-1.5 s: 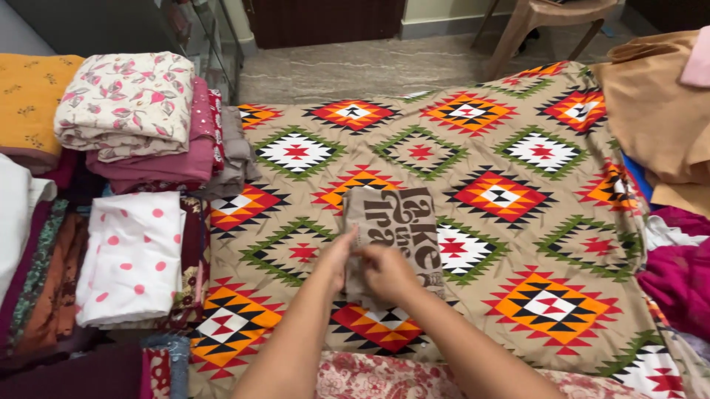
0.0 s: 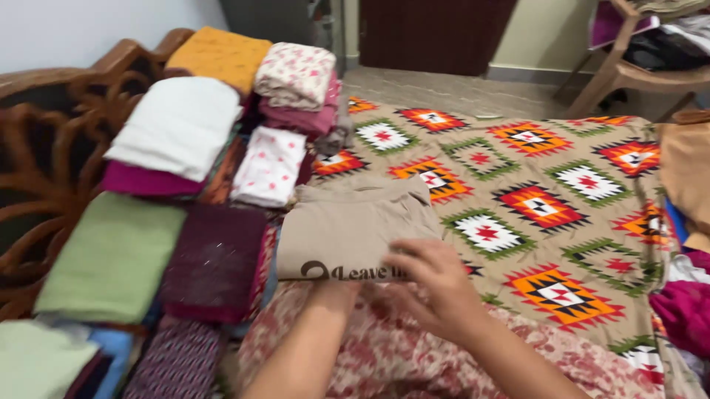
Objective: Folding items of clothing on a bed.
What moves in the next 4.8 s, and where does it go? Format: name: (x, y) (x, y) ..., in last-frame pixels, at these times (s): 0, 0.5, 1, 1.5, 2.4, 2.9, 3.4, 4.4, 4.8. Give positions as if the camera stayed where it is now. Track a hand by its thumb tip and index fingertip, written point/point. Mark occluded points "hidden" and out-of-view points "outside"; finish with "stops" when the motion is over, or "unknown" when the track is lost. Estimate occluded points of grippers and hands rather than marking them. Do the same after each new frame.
beige printed T-shirt: (357, 233) (239, 302) outside outside outside outside hidden hidden hidden
left hand: (338, 207)/(374, 201) (123, 345)/(184, 298) outside outside outside outside (310, 266)/(308, 243) (616, 327)/(611, 321) (671, 321)/(667, 317)
right hand: (395, 286)/(395, 254) (303, 265)/(300, 232) (91, 337)/(82, 261) (36, 393)/(13, 374) outside outside/(84, 357) (547, 267)/(554, 250) outside outside

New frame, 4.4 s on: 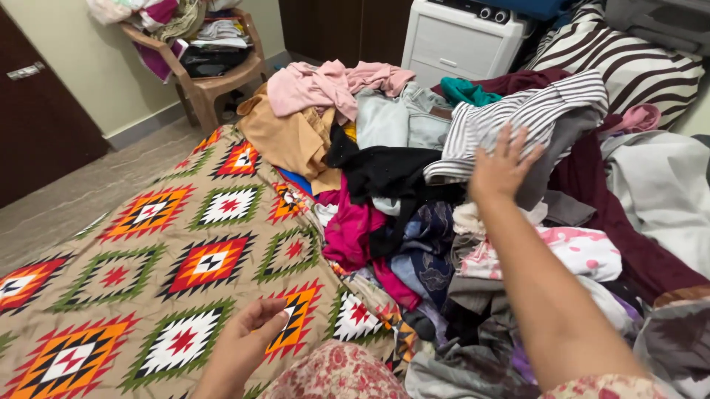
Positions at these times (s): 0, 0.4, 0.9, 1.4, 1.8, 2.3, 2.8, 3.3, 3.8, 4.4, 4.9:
gray and white striped shirt: (516, 122) (457, 109) (206, 345) outside outside outside outside outside outside outside outside
dark gray garment: (557, 153) (523, 171) (393, 274) (333, 289) (256, 389) (256, 389) (256, 389) (383, 290) outside stops
left hand: (282, 317)/(285, 308) (279, 299)/(287, 288) (179, 326)/(189, 303) outside unknown
right hand: (481, 157)/(481, 148) (408, 146)/(426, 122) outside/(213, 390) (346, 315)/(345, 289) (219, 289)/(209, 279) (218, 182)/(211, 167) (203, 324)/(188, 290) (415, 308)/(414, 296) outside outside outside

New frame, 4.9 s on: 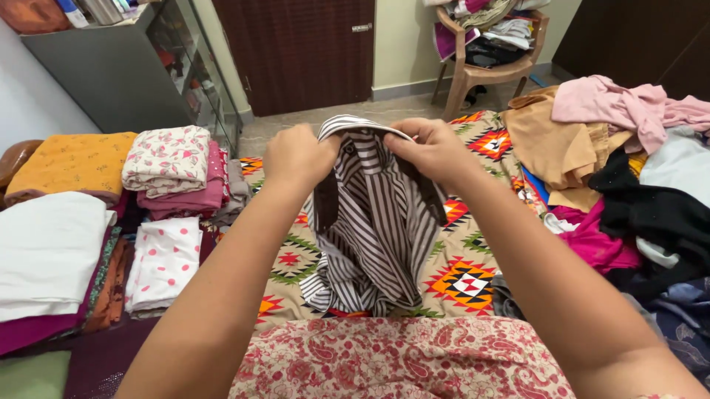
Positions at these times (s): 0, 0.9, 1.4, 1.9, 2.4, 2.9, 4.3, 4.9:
gray and white striped shirt: (372, 216) (361, 223) (359, 142) (423, 57) (440, 192) (448, 197) (388, 234) (391, 225)
left hand: (336, 137)/(313, 146) (339, 166)/(339, 152) (339, 12)/outside unknown
right hand: (386, 147)/(379, 146) (391, 198)/(377, 176) (376, 196)/(358, 166) (498, 66)/(516, 46) (392, 236)/(400, 198) (397, 203)/(392, 206) (482, 254)/(504, 261) (532, 206)/(532, 201)

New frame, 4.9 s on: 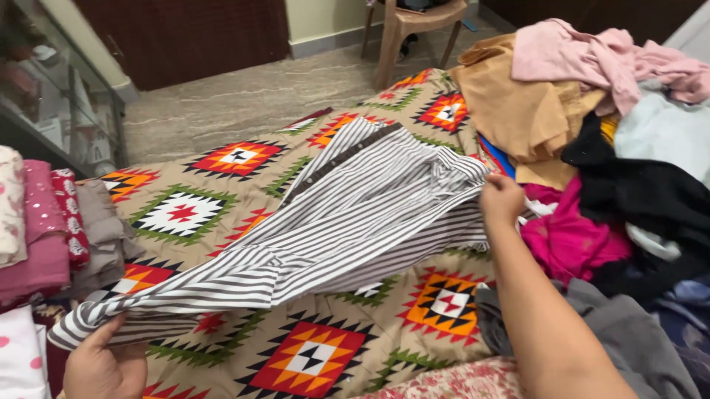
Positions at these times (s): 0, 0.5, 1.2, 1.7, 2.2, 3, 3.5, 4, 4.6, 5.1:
gray and white striped shirt: (333, 238) (322, 228) (311, 241) (335, 170) (292, 218) (241, 276) (217, 264) (297, 258) (305, 266) (289, 272)
left hand: (116, 317)/(115, 300) (110, 329)/(101, 314) (25, 319)/(39, 303) outside unknown
right hand: (491, 184)/(490, 177) (420, 210)/(403, 195) (492, 194)/(499, 193) (580, 125)/(579, 119) unknown

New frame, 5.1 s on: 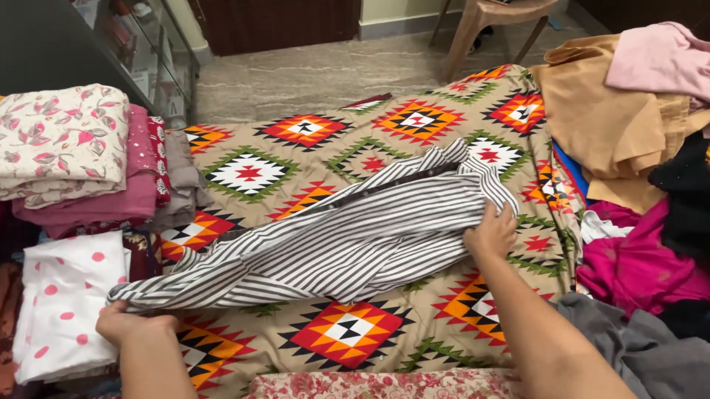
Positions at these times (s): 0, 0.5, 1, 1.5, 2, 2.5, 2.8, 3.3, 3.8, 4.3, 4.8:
gray and white striped shirt: (344, 244) (350, 241) (319, 224) (267, 192) (371, 245) (355, 247) (354, 250) (338, 253) (338, 244) (341, 244) (413, 228)
left hand: (125, 297)/(130, 279) (217, 261)/(227, 265) (178, 217)/(198, 202) (41, 167)/(86, 130) (224, 244)/(233, 241) (212, 263)/(207, 260) (199, 264)/(200, 253) (188, 264)/(194, 258) (182, 266)/(187, 261) (184, 258)/(189, 253) (397, 205)/(378, 177)
right hand: (471, 229)/(486, 203) (472, 207)/(491, 188) (424, 221)/(410, 224) (484, 160)/(457, 146) (567, 245)/(546, 235) (493, 240)/(500, 230) (471, 223)/(462, 193) (473, 201)/(467, 190) (410, 209)/(429, 183) (419, 214)/(431, 181) (450, 227)/(434, 225)

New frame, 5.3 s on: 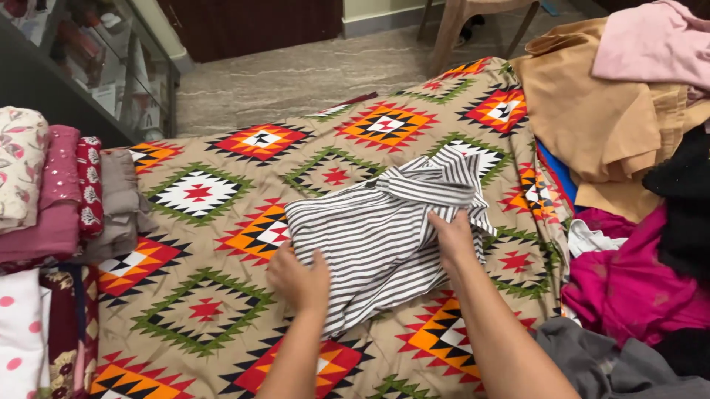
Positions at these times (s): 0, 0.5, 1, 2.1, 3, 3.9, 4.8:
gray and white striped shirt: (383, 238) (378, 240) (356, 253) (394, 250) outside outside outside
left hand: (318, 251)/(289, 240) (328, 276)/(297, 235) (313, 257)/(295, 202) (371, 238)/(381, 244) outside outside outside
right hand: (431, 213)/(445, 199) (396, 214)/(410, 193) (361, 243)/(356, 233) (422, 229)/(448, 223) (161, 349)/(167, 346) outside outside

